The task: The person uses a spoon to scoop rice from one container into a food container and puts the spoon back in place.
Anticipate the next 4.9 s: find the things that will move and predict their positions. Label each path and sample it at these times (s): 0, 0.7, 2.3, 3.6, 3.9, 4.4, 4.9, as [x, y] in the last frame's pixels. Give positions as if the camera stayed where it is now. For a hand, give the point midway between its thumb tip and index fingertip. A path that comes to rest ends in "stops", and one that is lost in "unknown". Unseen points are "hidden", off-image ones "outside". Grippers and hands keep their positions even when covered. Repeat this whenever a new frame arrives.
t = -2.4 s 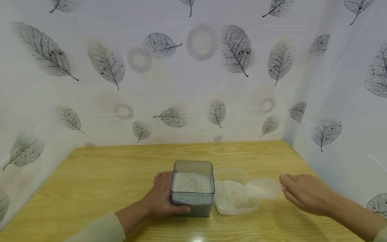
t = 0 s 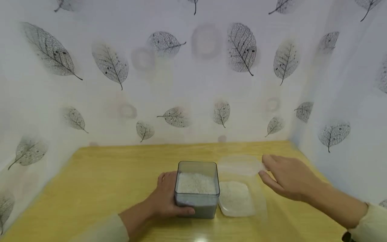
translucent plastic scoop: [243, 165] [222, 168] [206, 173] [206, 174] [206, 176] [205, 177] [202, 175]
right hand: [266, 176] [240, 167] [220, 169] [224, 165] [227, 167] [226, 171] [225, 172]

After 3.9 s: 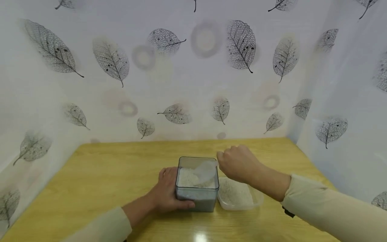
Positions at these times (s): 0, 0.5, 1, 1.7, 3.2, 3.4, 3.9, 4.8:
translucent plastic scoop: [206, 171] [204, 173] [202, 171] [203, 171] [241, 156] [249, 162] [261, 175] [263, 177]
right hand: [226, 163] [225, 167] [224, 168] [228, 169] [266, 159] [273, 165] [281, 175] [287, 166]

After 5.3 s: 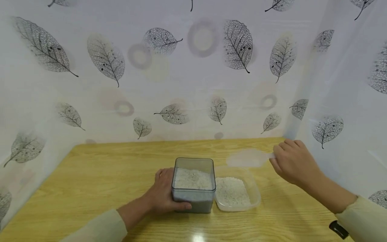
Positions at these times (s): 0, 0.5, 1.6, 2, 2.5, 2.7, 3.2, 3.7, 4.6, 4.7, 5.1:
translucent plastic scoop: [250, 159] [222, 163] [201, 175] [200, 177] [200, 179] [200, 179] [199, 178] [199, 174] [214, 157] [217, 156] [234, 156]
right hand: [279, 159] [253, 155] [223, 160] [221, 165] [220, 173] [220, 173] [223, 175] [227, 173] [244, 160] [248, 160] [263, 162]

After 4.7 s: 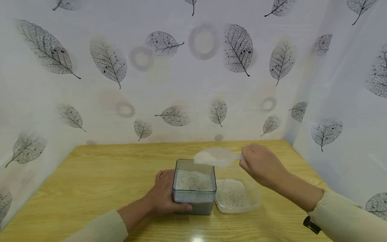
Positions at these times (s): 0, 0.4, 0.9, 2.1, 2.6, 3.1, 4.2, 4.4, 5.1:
translucent plastic scoop: [218, 157] [234, 158] [253, 165] [267, 176] [259, 173] [240, 174] [227, 158] [219, 163] [201, 171]
right hand: [248, 162] [263, 164] [281, 173] [298, 178] [286, 175] [270, 171] [257, 158] [250, 160] [227, 165]

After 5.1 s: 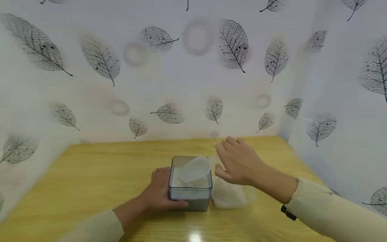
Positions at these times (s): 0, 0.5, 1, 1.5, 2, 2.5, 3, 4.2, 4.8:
translucent plastic scoop: [197, 169] [197, 170] [193, 174] [193, 175] [191, 177] [192, 178] [189, 178] [194, 170] [203, 161]
right hand: [223, 162] [219, 155] [209, 161] [206, 165] [206, 167] [209, 171] [210, 174] [218, 172] [226, 163]

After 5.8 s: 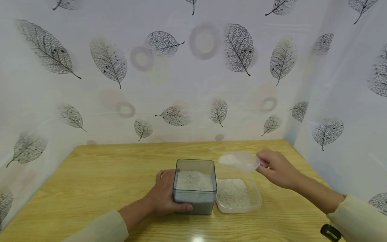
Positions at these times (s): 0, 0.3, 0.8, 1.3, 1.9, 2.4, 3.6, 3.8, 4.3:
translucent plastic scoop: [241, 161] [244, 176] [247, 190] [248, 171] [228, 152] [209, 165] [203, 181] stops
right hand: [260, 167] [263, 177] [265, 185] [269, 166] [247, 160] [224, 155] [209, 172] [211, 170] [213, 169]

